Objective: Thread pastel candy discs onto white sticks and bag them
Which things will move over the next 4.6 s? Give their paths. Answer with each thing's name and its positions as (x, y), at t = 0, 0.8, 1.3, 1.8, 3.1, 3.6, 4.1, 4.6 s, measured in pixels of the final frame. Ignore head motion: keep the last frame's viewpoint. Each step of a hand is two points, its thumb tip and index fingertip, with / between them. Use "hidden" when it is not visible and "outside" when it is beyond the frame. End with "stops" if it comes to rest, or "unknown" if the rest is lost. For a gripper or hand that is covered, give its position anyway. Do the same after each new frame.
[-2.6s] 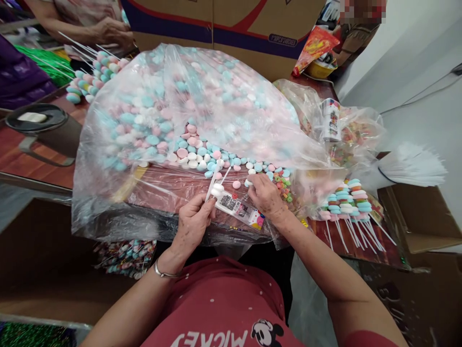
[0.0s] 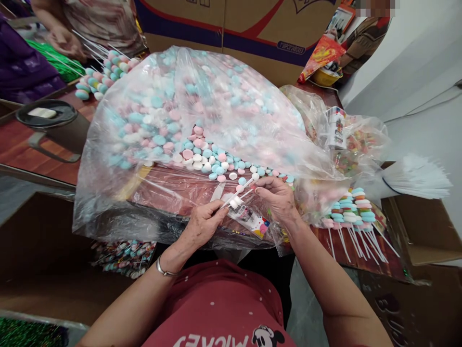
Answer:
white stick with candy stack: (237, 202) (226, 193) (226, 194) (228, 194) (234, 197) (230, 197) stops
pair of white sticks: (237, 194) (221, 185) (223, 183) (223, 187) (232, 189) (231, 186) (226, 186) (225, 187)
left hand: (228, 209)/(227, 217) (221, 202)/(217, 216) (222, 202)/(217, 216) (223, 203)/(218, 216) (226, 205)/(222, 217) (225, 204)/(222, 217) (223, 204)/(219, 217) (222, 205)/(218, 218)
right hand: (255, 189)/(257, 186) (240, 189)/(240, 192) (245, 179)/(240, 178) (244, 181)/(239, 180) (248, 182)/(245, 177) (239, 194)/(230, 182) (266, 181)/(261, 172) (269, 192)/(263, 191)

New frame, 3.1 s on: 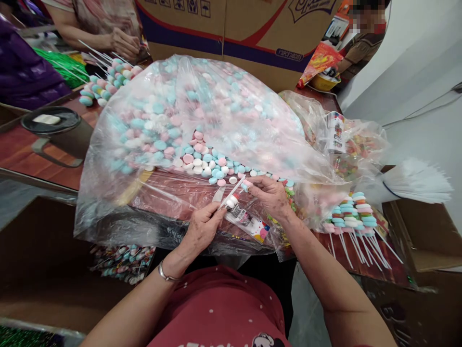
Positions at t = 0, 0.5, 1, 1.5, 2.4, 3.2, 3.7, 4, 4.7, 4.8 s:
white stick with candy stack: (233, 201) (229, 202) (231, 196) (230, 198) (240, 206) (240, 208) (237, 211) (230, 196) (225, 192) (225, 191)
pair of white sticks: (232, 194) (230, 191) (225, 191) (225, 191) (238, 199) (240, 200) (239, 199) (224, 190) (216, 189) (217, 189)
green gummy ring: hidden hidden hidden hidden (261, 194) (256, 200) (246, 206) (238, 187) (232, 180) (233, 180)
left hand: (226, 210)/(222, 222) (224, 209)/(221, 222) (223, 208)/(218, 222) (222, 209)/(217, 223) (228, 215)/(228, 222) (230, 217)/(229, 223) (229, 216)/(224, 227) (221, 209)/(218, 222) (218, 204)/(217, 217) (219, 204)/(217, 218)
right hand: (247, 186)/(244, 182) (238, 199)/(229, 187) (265, 186)/(260, 177) (268, 197)/(263, 195) (261, 195)/(260, 192) (259, 198)/(253, 194) (246, 211)/(243, 205) (256, 181)/(253, 176) (244, 171)/(239, 166) (243, 171)/(238, 167)

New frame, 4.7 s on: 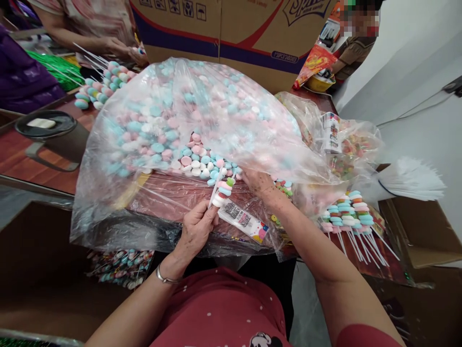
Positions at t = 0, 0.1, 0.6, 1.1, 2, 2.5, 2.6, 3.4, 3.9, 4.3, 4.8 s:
white stick with candy stack: (223, 193) (224, 192) (224, 192) (230, 195) (236, 198) (237, 196) (237, 196) (237, 194) (237, 194) (236, 196) (232, 195)
pair of white sticks: (214, 191) (215, 191) (215, 193) (224, 192) (232, 192) (231, 194) (232, 193) (230, 192) (230, 193) (230, 194) (223, 194)
green gummy ring: (230, 181) (231, 181) (231, 182) (239, 185) (245, 190) (243, 190) (243, 189) (244, 189) (242, 188) (240, 191) hidden
left hand: (217, 206)/(215, 219) (217, 206)/(216, 219) (218, 206)/(215, 220) (222, 207)/(219, 221) (227, 210)/(221, 223) (225, 211)/(223, 222) stops
right hand: (242, 172)/(237, 167) (241, 172)/(236, 168) (241, 175)/(233, 169) (247, 178)/(241, 174) (255, 188)/(246, 185) (249, 187)/(243, 177) (249, 186)/(246, 180) (251, 180)/(248, 178) (250, 187)/(242, 175) (249, 188)/(239, 180) (243, 194)/(239, 175)

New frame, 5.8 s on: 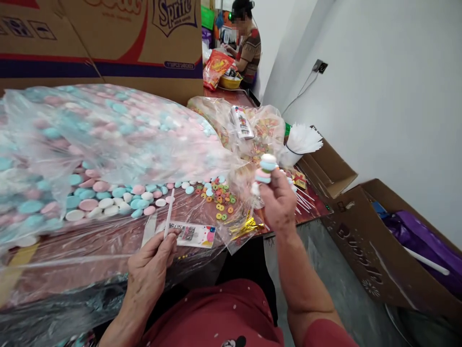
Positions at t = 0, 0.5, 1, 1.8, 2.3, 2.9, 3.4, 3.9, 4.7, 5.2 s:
pair of white sticks: (170, 212) (167, 209) (178, 221) (101, 235) (120, 226) (141, 217) (148, 219) (145, 220) (147, 224) (166, 220)
left hand: (176, 235)/(176, 230) (173, 233)/(168, 229) (177, 241)/(178, 242) (113, 250)/(122, 253) (129, 239)/(135, 247) (147, 227)/(152, 235) (155, 230)/(161, 233) (153, 229)/(160, 235) (155, 230)/(161, 240) (162, 232)/(166, 245)
right hand: (259, 185)/(260, 168) (275, 177)/(275, 172) (187, 231)/(178, 227) (94, 206)/(83, 206) (156, 201)/(156, 201) (192, 188)/(188, 189) (189, 207)/(184, 209) (178, 211)/(171, 212) (180, 216)/(178, 217) (187, 198)/(193, 193)

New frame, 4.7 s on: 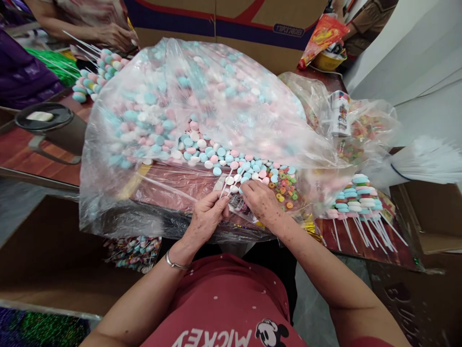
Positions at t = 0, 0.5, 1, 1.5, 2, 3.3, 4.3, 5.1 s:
pair of white sticks: (224, 189) (239, 192) (244, 193) (244, 193) (243, 191) (240, 195) (232, 192) (232, 193)
pink candy disc: hidden (260, 181) (265, 182) (261, 182) (260, 182) (250, 186) (235, 196) (235, 197)
blue candy disc: hidden hidden hidden hidden (264, 174) (252, 181) (237, 191) (237, 191)
left hand: (230, 197)/(230, 207) (235, 202)/(233, 213) (237, 203)/(234, 216) (237, 204)/(234, 215) (235, 204)/(238, 209) (235, 205)/(240, 206) (233, 202)/(233, 209) (232, 203)/(234, 209)
right hand: (244, 193)/(240, 193) (261, 180)/(265, 178) (266, 181)/(269, 175) (260, 184)/(258, 177) (267, 175)/(265, 171) (255, 187)/(248, 174) (285, 195)/(284, 197) (279, 199)/(271, 196)

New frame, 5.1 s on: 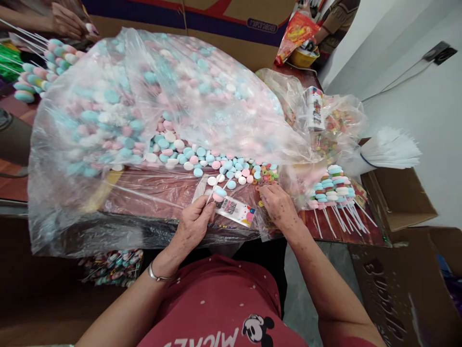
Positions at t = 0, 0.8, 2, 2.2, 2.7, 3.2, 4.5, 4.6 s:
pair of white sticks: (214, 193) (228, 198) (227, 197) (226, 197) (226, 198) (209, 184) stops
pink candy disc: (217, 197) (226, 202) (226, 203) (225, 203) (224, 204) (211, 191) stops
blue candy disc: (219, 191) (230, 199) (230, 199) (229, 199) (228, 201) (213, 186) stops
yellow gummy ring: hidden (254, 186) (246, 187) (243, 188) (232, 198) (216, 181) stops
right hand: (263, 194)/(255, 192) (256, 187)/(256, 186) (248, 187)/(248, 183) (246, 188)/(245, 183) (236, 201)/(229, 197) (250, 176)/(242, 171) (232, 184)/(229, 186) (231, 185)/(228, 187)

